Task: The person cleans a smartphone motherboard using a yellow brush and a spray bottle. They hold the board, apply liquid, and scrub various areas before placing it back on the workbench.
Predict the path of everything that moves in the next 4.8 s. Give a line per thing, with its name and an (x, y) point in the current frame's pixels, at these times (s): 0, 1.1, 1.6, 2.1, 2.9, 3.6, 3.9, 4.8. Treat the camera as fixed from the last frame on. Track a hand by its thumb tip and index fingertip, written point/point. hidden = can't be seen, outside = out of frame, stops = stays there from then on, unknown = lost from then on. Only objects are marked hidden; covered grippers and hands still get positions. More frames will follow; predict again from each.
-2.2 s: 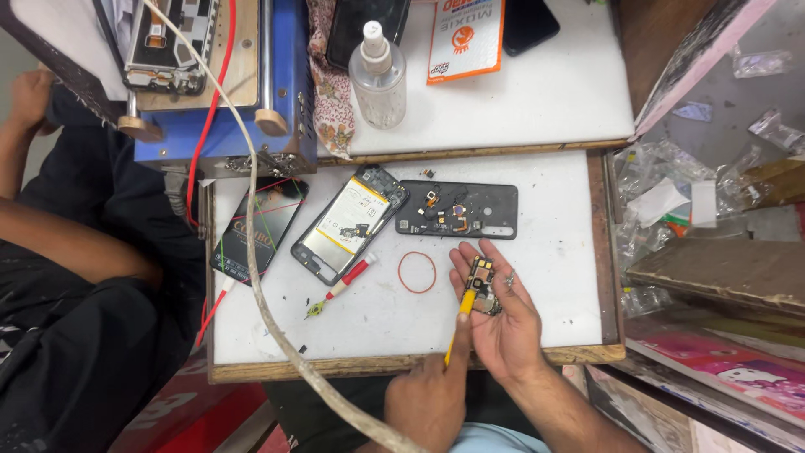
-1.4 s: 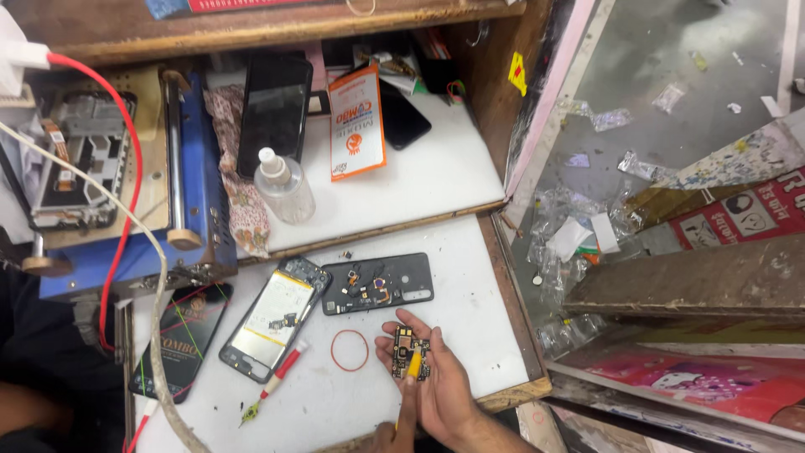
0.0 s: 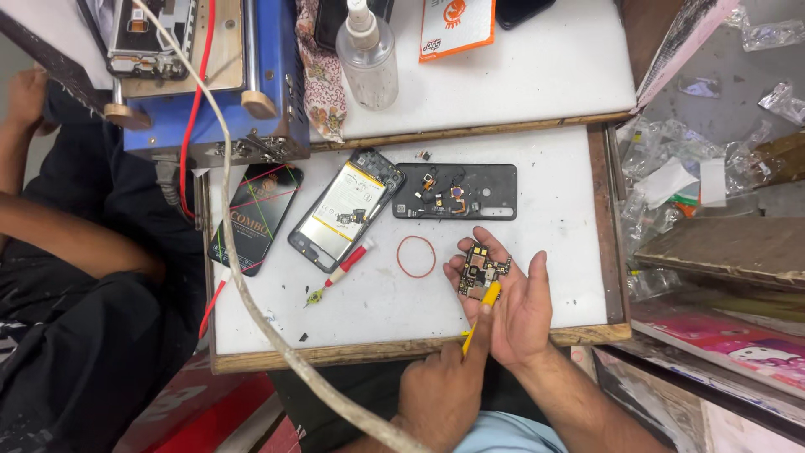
smartphone motherboard: (482, 273) (485, 279) (486, 276) (487, 276) (490, 276) (497, 279) stops
yellow brush: (479, 317) (473, 279) (455, 304) (457, 304) (440, 324) (440, 326) (479, 331) (499, 307)
left hand: (476, 344)/(486, 289) (461, 342)/(475, 283) (441, 356)/(443, 306) (450, 344)/(463, 289) (420, 374)/(430, 323) (409, 362)/(440, 322) (451, 373)/(482, 329) (474, 363)/(495, 314)
right hand: (548, 247)/(476, 228) (529, 255)/(473, 235) (498, 265)/(486, 232) (498, 263)/(482, 231) (509, 258)/(490, 231) (535, 259)/(505, 250) (543, 262)/(510, 268) (561, 261)/(512, 273)

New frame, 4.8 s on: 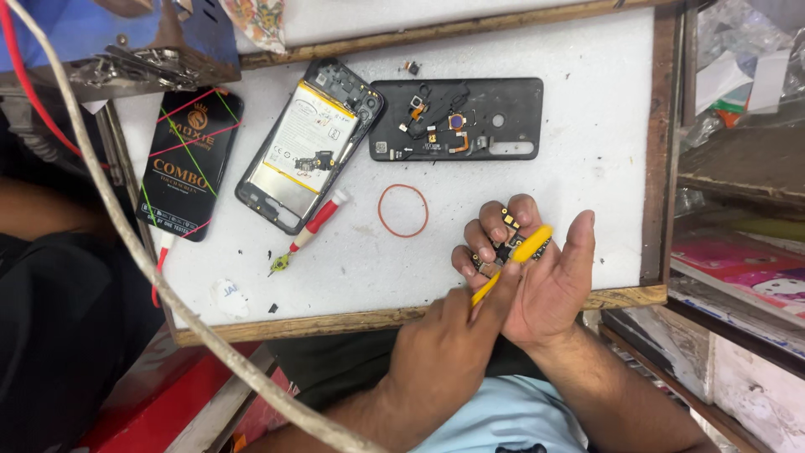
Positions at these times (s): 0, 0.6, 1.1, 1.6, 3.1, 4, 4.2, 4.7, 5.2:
smartphone motherboard: (508, 244) (489, 253) (457, 250) (485, 219) (488, 228) (486, 247) (471, 263) (451, 289) (453, 290)
yellow brush: (506, 269) (434, 264) (425, 198) (440, 252) (448, 246) (410, 248) (410, 233) (389, 215) (394, 214)
left hand: (473, 335)/(500, 280) (463, 307)/(449, 283) (407, 243)/(411, 209) (433, 319)/(429, 256) (447, 303)/(443, 235) (429, 283)/(420, 250) (431, 274)/(431, 256) (409, 274)/(421, 264) (413, 270)/(424, 261)
right hand: (592, 211)/(526, 230) (547, 220)/(514, 196) (482, 256)/(458, 215) (491, 240)/(492, 183) (483, 247)/(474, 192) (494, 258)/(493, 205) (495, 273)/(492, 227) (491, 308)/(494, 258) (490, 313)/(498, 261)

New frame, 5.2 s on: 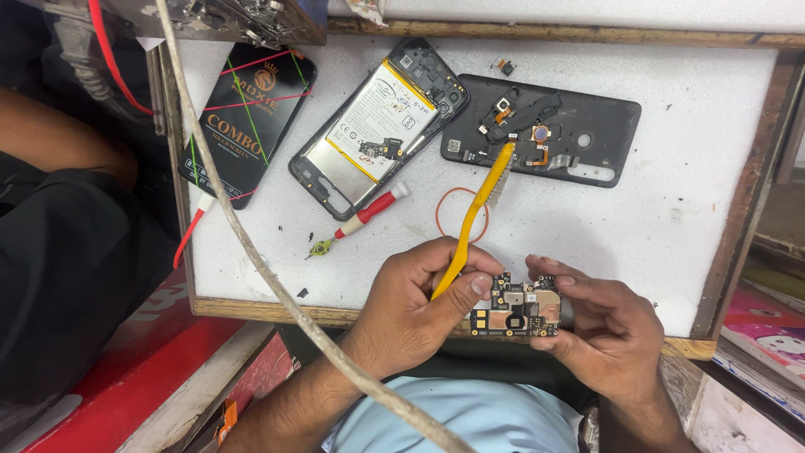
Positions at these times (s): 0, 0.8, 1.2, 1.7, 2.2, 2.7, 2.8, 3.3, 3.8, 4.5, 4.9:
smartphone motherboard: (516, 308) (558, 260) (573, 247) (576, 237) (579, 238) (565, 244) (551, 249) (536, 294) (550, 276) (511, 241) (522, 266)
yellow brush: (470, 220) (537, 228) (516, 256) (527, 254) (499, 235) (443, 196) (486, 241) (473, 222) (473, 268) (464, 224) (472, 230)
left hand: (486, 284)/(493, 274) (493, 291)/(506, 237) (487, 302)/(528, 263) (495, 305)/(541, 267) (475, 288)/(521, 247) (424, 240)/(425, 211) (454, 268)/(458, 227) (493, 283)/(493, 287) (511, 312)/(516, 310) (455, 267)/(445, 238) (492, 288)/(494, 228)
right hand: (545, 336)/(563, 285) (580, 279)/(572, 232) (601, 253)/(582, 198) (614, 246)/(591, 194) (615, 249)/(597, 195) (593, 271)/(591, 208) (578, 289)/(568, 212) (590, 290)/(546, 315) (611, 302)/(571, 273) (548, 273)/(556, 240) (565, 274)/(572, 252)

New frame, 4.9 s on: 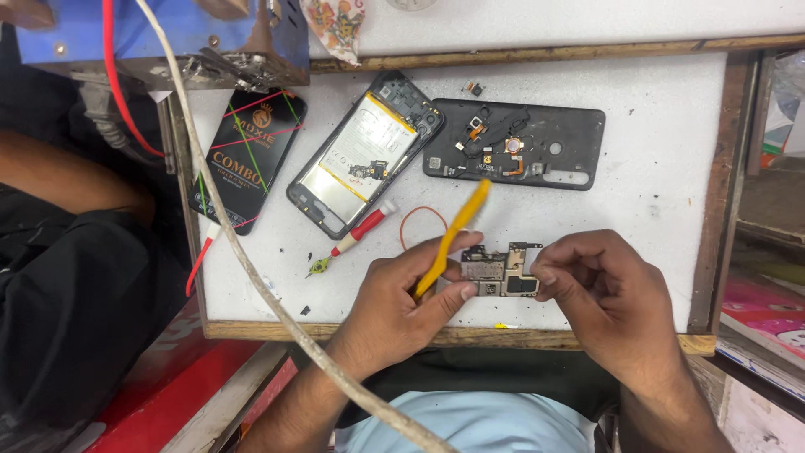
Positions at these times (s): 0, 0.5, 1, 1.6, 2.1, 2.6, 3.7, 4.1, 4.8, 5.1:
smartphone motherboard: (501, 271) (492, 260) (490, 261) (491, 266) (487, 266) (496, 259) (493, 258) (471, 278) (460, 286) (463, 287)
yellow brush: (450, 239) (434, 218) (434, 218) (437, 220) (422, 204) (460, 188) (450, 190) (356, 283) (357, 306) (363, 306)
left hand: (471, 292)/(471, 236) (464, 276)/(467, 229) (463, 275)/(466, 231) (461, 275)/(467, 231) (449, 250)/(456, 234) (466, 230)/(472, 219) (467, 242)/(467, 229) (443, 298)/(414, 248) (447, 328)/(405, 280) (452, 328)/(405, 281)
right hand: (543, 276)/(548, 255) (527, 293)/(547, 259) (527, 297)/(553, 276) (523, 299)/(552, 280) (514, 302)/(542, 268) (519, 296)/(545, 254) (513, 294)/(532, 249) (529, 304)/(531, 254) (525, 288)/(525, 251) (527, 287)/(525, 251)

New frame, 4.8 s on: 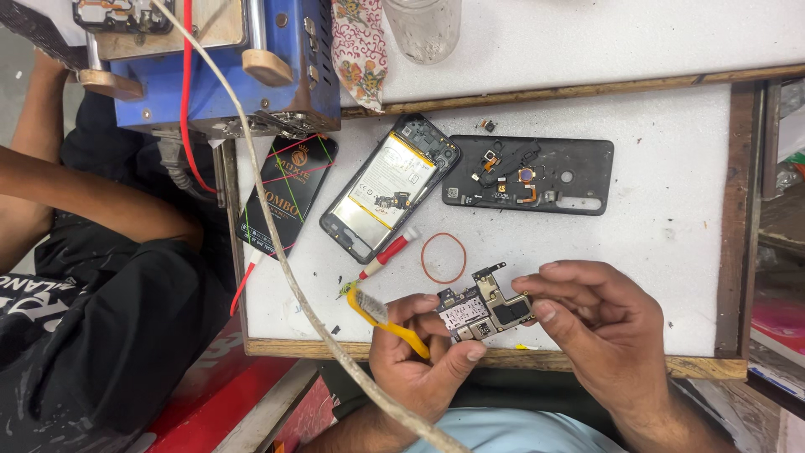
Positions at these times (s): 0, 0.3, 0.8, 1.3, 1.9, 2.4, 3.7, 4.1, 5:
smartphone motherboard: (484, 307) (487, 308) (488, 308) (486, 306) (504, 314) (509, 326) (497, 331) (499, 332) (561, 280)
yellow brush: (390, 326) (395, 326) (397, 324) (401, 339) (436, 335) (432, 329) (423, 351) (424, 352) (378, 244)
red and white screwdriver: (382, 259) (382, 259) (382, 259) (382, 259) (382, 259) (382, 259) (382, 259) (382, 259) (341, 242)
left hand: (473, 347)/(433, 302) (477, 347)/(433, 303) (480, 346)/(436, 304) (485, 349)/(437, 313) (502, 348)/(466, 339) (505, 361)/(466, 348) (499, 376)/(458, 361) (498, 376)/(457, 357) (367, 282)/(354, 255)
right hand: (546, 309)/(545, 275) (548, 308)/(545, 274) (549, 310)/(545, 277) (540, 308)/(531, 277) (523, 301)/(512, 287) (559, 292)/(506, 291) (546, 294)/(498, 304) (548, 295)/(500, 301) (572, 267)/(554, 264)

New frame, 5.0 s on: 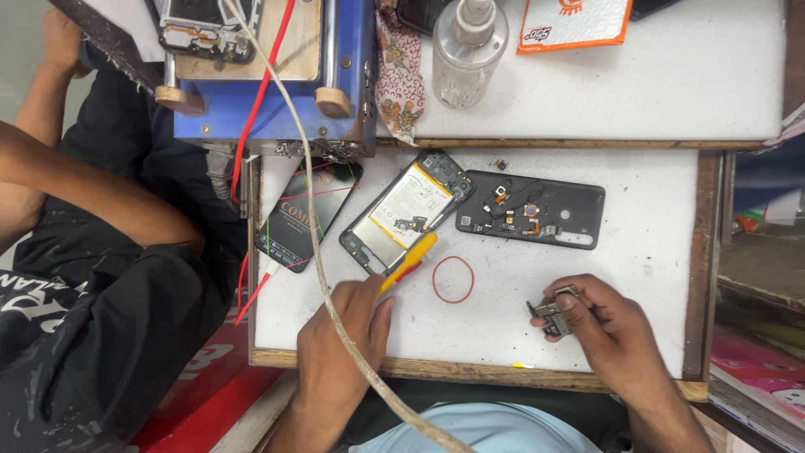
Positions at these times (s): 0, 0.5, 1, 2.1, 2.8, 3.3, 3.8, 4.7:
smartphone motherboard: (555, 313) (555, 306) (548, 292) (564, 296) (559, 304) (549, 309) stops
yellow brush: (400, 269) (334, 247) (499, 290) (535, 309) (535, 314) (524, 302) (527, 314) (516, 305)
red and white screwdriver: (360, 264) (340, 254) (333, 258) stops
left hand: (388, 303)/(377, 277) (332, 281)/(319, 261) (460, 323)/(489, 281) (489, 347)/(529, 296) (495, 342)/(535, 289) (493, 347)/(532, 296) (483, 344)/(526, 299) (478, 343)/(528, 294)
right hand: (565, 302)/(549, 299) (549, 312)/(541, 278) (539, 294)/(535, 264) (561, 324)/(538, 262) (559, 328)/(531, 271) (553, 319)/(525, 271) (548, 315)/(523, 272) (545, 315)/(519, 274)

